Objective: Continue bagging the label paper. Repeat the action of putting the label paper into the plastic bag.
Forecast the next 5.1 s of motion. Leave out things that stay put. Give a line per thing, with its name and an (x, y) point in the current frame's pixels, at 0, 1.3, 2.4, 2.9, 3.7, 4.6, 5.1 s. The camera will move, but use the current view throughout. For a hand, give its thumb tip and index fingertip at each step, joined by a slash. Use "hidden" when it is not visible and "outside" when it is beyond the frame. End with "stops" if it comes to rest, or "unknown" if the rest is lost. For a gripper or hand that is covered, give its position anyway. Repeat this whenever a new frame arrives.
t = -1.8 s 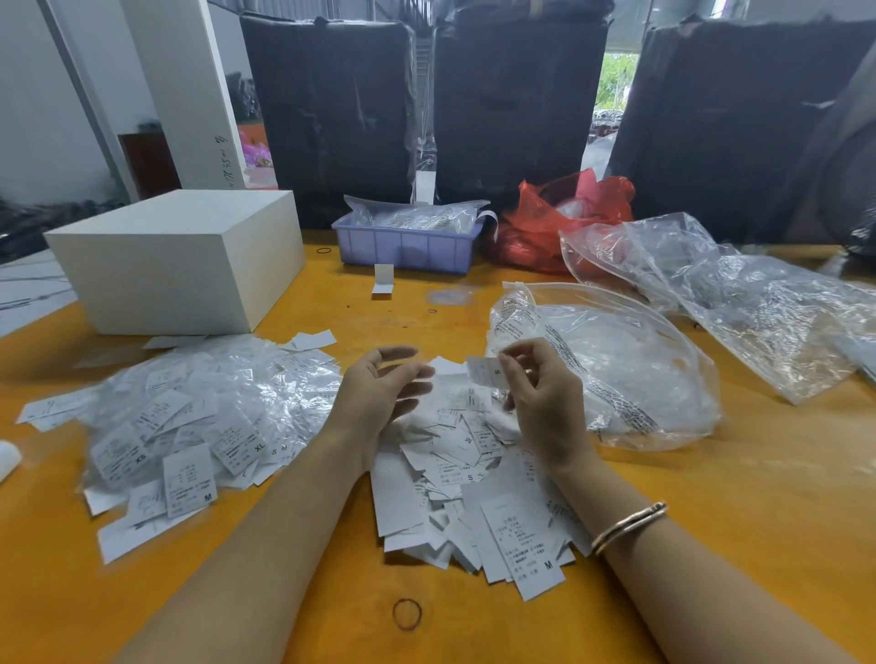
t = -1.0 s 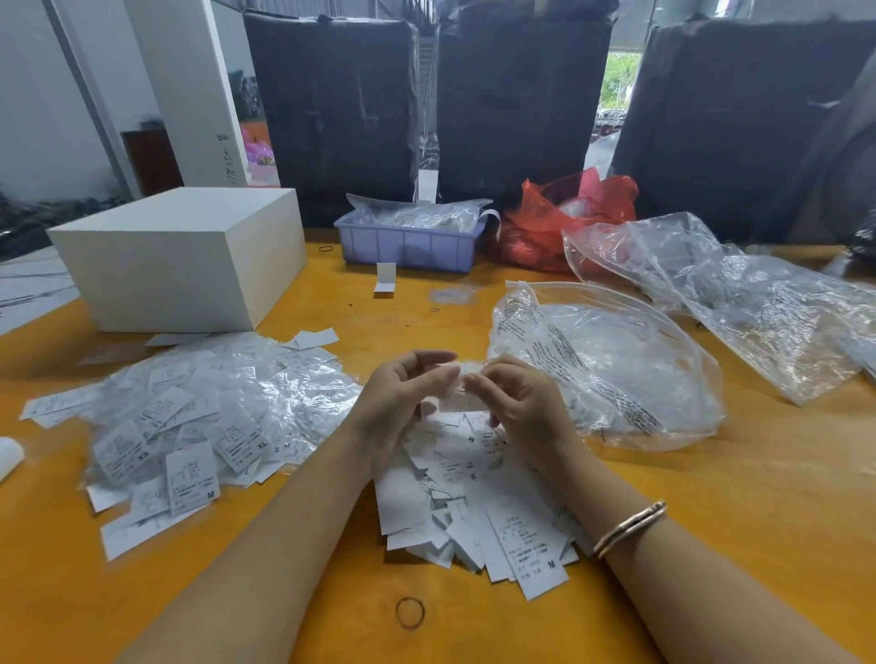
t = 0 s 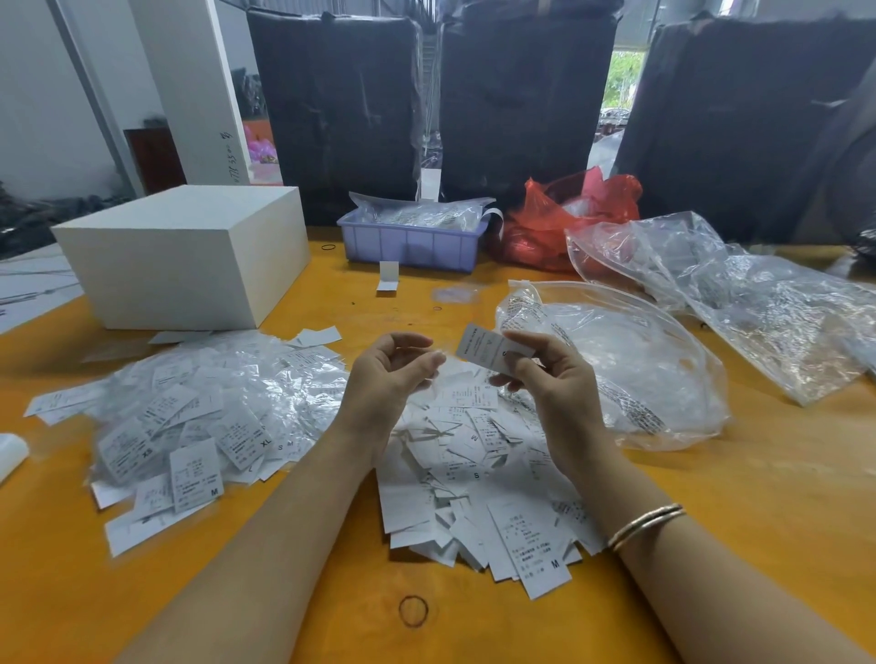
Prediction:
white printed label: (493, 350) (470, 391) (394, 388) hidden hidden hidden hidden
small clear plastic bag: (433, 375) (437, 389) (396, 383) hidden hidden hidden hidden
small clear plastic bag: hidden hidden hidden hidden (588, 354) (476, 374) (467, 381)
left hand: (443, 354)/(432, 342) (455, 378)/(447, 356) (390, 357)/(389, 342) (403, 384)/(405, 358) (435, 384)/(450, 365) (470, 373)/(468, 368) (455, 371)/(453, 336)
right hand: (512, 360)/(503, 336) (494, 379)/(472, 364) (605, 370)/(597, 374) (593, 357)/(594, 358) (591, 342)/(588, 346) (486, 356)/(481, 350) (484, 387)/(481, 384)

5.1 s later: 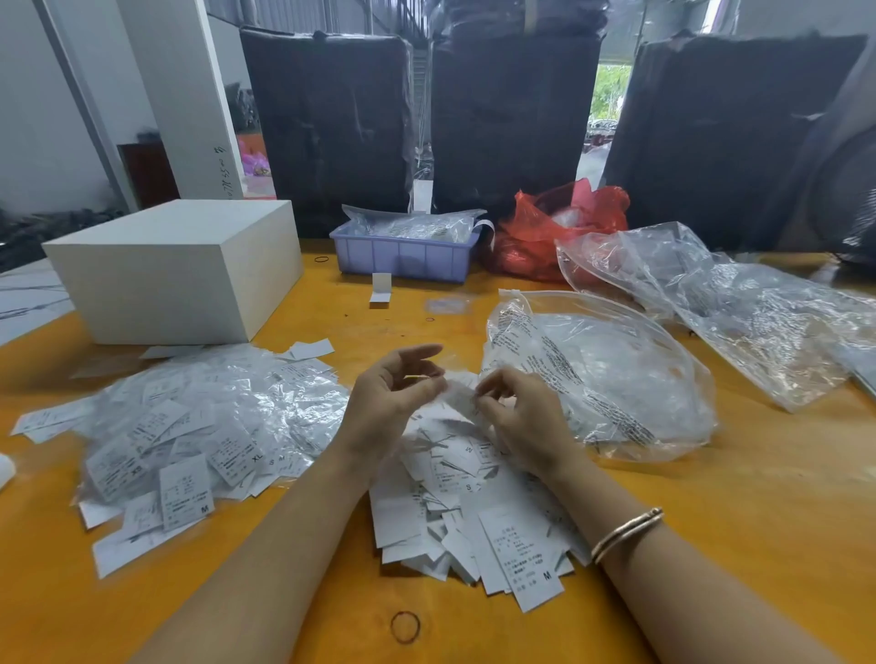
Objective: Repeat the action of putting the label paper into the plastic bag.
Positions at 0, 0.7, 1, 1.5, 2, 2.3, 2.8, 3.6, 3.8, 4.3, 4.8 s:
white printed label: (493, 397) (494, 356) (507, 348) (499, 352) (491, 361) (474, 387) (440, 407) hidden hidden hidden hidden
small clear plastic bag: (458, 393) (441, 381) (444, 381) (447, 383) (440, 382) (436, 401) (437, 408) hidden hidden hidden hidden
small clear plastic bag: hidden hidden hidden hidden hidden hidden hidden (522, 353) (460, 385) (458, 395) (432, 378)
left hand: (446, 383)/(444, 348) (444, 380)/(444, 355) (441, 368)/(449, 361) (445, 374)/(452, 363) (442, 370)/(448, 361) (452, 386)/(451, 369) (451, 387)/(450, 366) (416, 362)/(416, 344) (452, 372)/(464, 362) (460, 398)/(464, 393) (433, 381)/(424, 350)
right hand: (476, 398)/(473, 395) (495, 355)/(488, 355) (511, 347)/(501, 349) (504, 352)/(496, 354) (494, 362)/(486, 361) (483, 385)/(471, 387) (461, 396)/(454, 391) (530, 359)/(518, 345) (473, 399)/(467, 391) (483, 400)/(470, 384) (473, 433)/(481, 435)

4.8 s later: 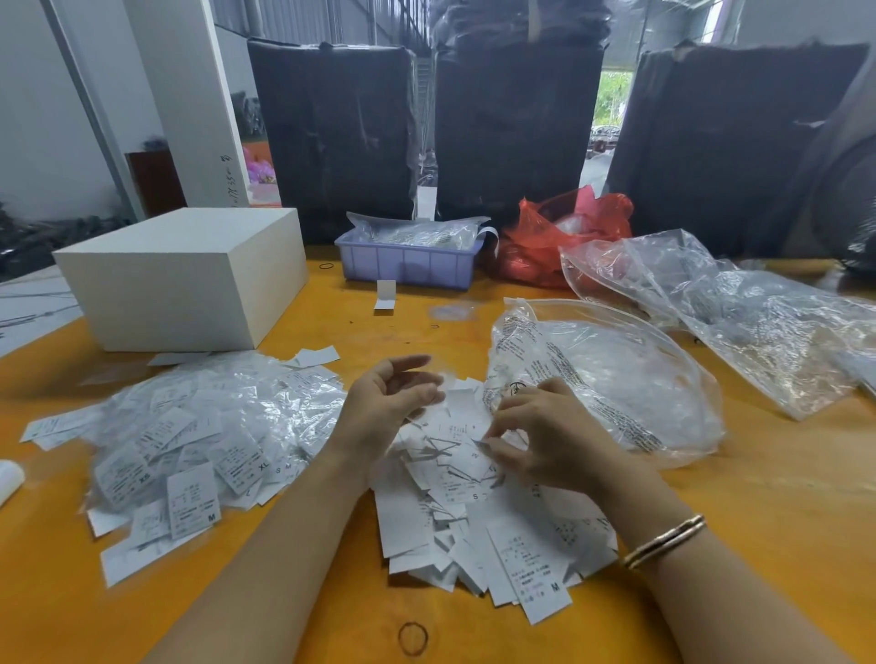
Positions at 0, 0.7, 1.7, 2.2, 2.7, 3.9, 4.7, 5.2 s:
white printed label: hidden hidden (499, 400) (485, 396) (482, 400) (497, 373) (489, 374) (465, 400)
small clear plastic bag: (438, 386) (437, 384) (442, 391) (454, 399) (453, 399) (445, 393) (439, 388) (433, 399)
left hand: (439, 389)/(430, 358) (436, 385)/(429, 356) (445, 394)/(443, 367) (464, 403)/(472, 383) (461, 399)/(466, 378) (442, 371)/(450, 381) (442, 378)/(438, 370) (439, 372)/(439, 368)
right hand: (479, 442)/(488, 444) (474, 445)/(475, 429) (489, 392)/(491, 358) (477, 393)/(472, 377) (477, 397)/(468, 378) (503, 372)/(505, 371) (495, 372)/(500, 371) (472, 396)/(464, 398)

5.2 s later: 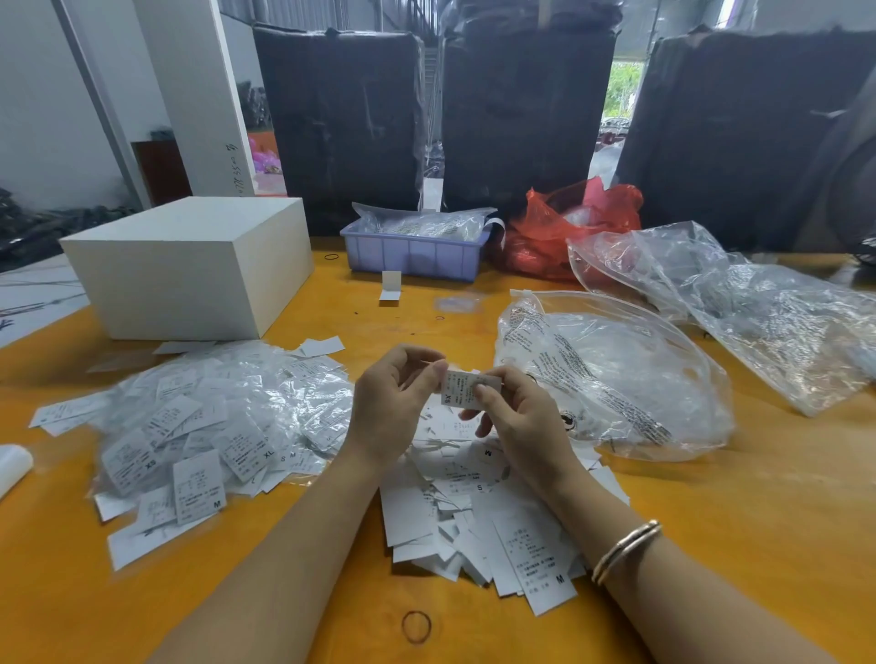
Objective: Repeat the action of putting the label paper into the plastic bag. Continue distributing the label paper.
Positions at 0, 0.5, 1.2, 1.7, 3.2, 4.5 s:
white printed label: (469, 390) (453, 406) hidden hidden hidden hidden
small clear plastic bag: (438, 389) (449, 408) hidden hidden hidden hidden
small clear plastic bag: hidden hidden hidden hidden (429, 375) (465, 384)
left hand: (444, 362)/(444, 358) (467, 393)/(464, 367) (403, 383)/(416, 356) (414, 396)/(432, 378) (432, 354)/(428, 350) (473, 392)/(472, 355)
right hand: (477, 387)/(469, 388) (463, 386)/(455, 350) (603, 387)/(601, 398) (597, 380)/(592, 386) (446, 438)/(440, 411) (471, 383)/(476, 410)

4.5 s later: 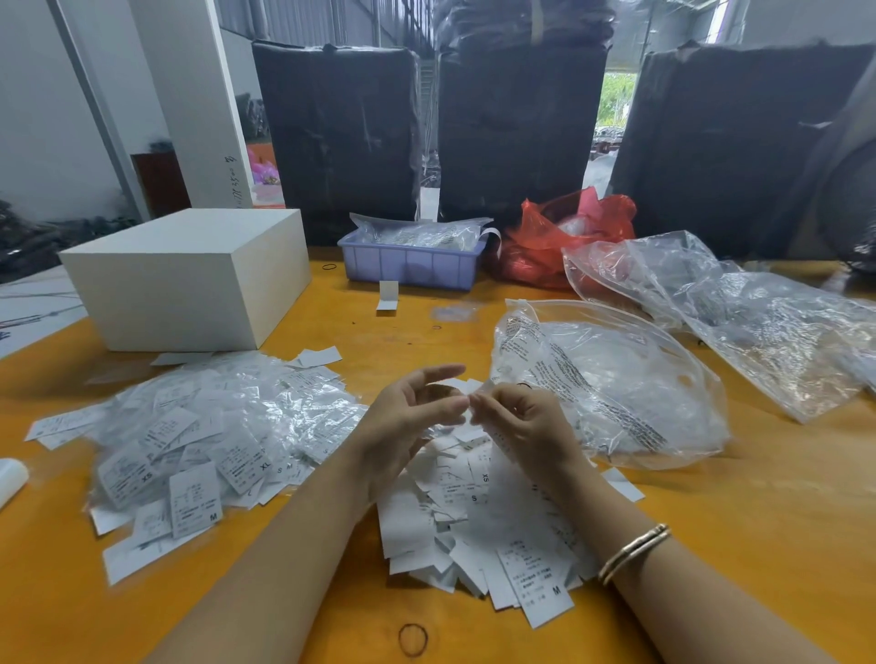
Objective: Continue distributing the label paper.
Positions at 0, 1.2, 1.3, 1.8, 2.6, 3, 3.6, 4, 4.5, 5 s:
white printed label: (478, 407) (509, 366) (503, 373) (493, 383) (446, 415) (416, 407) hidden hidden hidden hidden
small clear plastic bag: (461, 394) (446, 389) (446, 389) (446, 397) (442, 417) (413, 409) hidden hidden hidden hidden
left hand: (469, 402)/(468, 365) (452, 388)/(452, 364) (452, 386)/(450, 362) (456, 399)/(453, 368) (459, 399)/(456, 373) (428, 384)/(426, 364) (342, 393)/(355, 368) (445, 407)/(457, 398) (460, 415)/(473, 408) (458, 406)/(472, 400)
right hand: (467, 393)/(472, 420) (508, 362)/(524, 366) (501, 367)/(519, 371) (491, 375)/(501, 369) (467, 398)/(463, 401) (511, 368)/(501, 356) (607, 387)/(593, 390) (591, 381)/(589, 385) (583, 381)/(573, 379) (603, 350)/(596, 352)

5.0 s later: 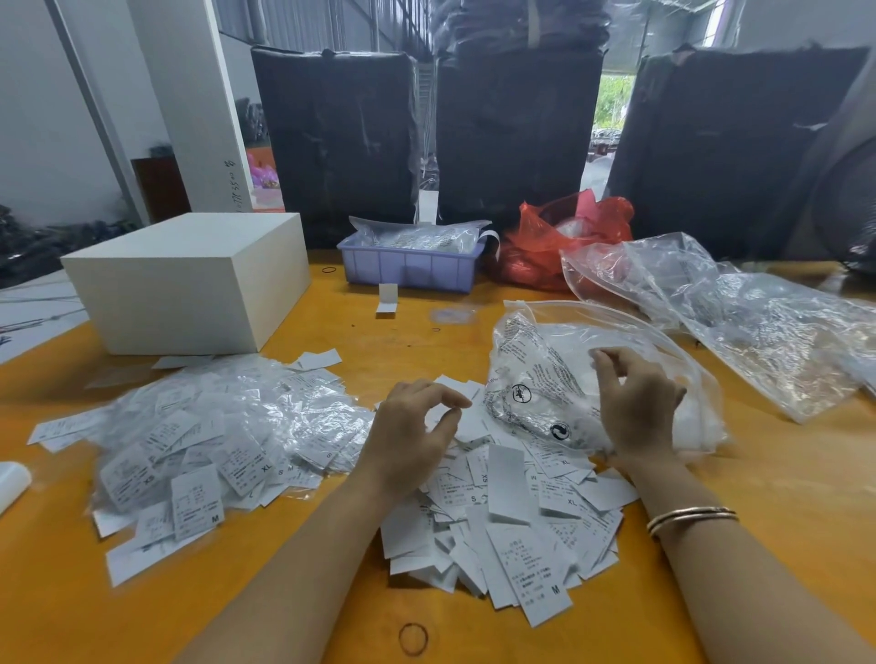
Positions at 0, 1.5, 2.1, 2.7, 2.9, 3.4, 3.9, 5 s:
white printed label: hidden (493, 393) (476, 418) (509, 365) (500, 372) (482, 392) (480, 394) (485, 388)
small clear plastic bag: (591, 361) (451, 370) (462, 397) (451, 393) stops
left hand: (457, 408)/(470, 401) (423, 380)/(429, 363) (451, 379)/(464, 377) (440, 373)/(440, 383) (442, 374)/(442, 383) (445, 375)/(435, 379) (443, 372)/(423, 385) (454, 392)/(444, 372)
right hand: (600, 351)/(593, 353) (512, 388)/(491, 357) (469, 405)/(468, 414) (509, 374)/(517, 339) (502, 378)/(506, 362) (484, 394)/(487, 375) (478, 395)/(482, 379) (490, 386)/(494, 376)

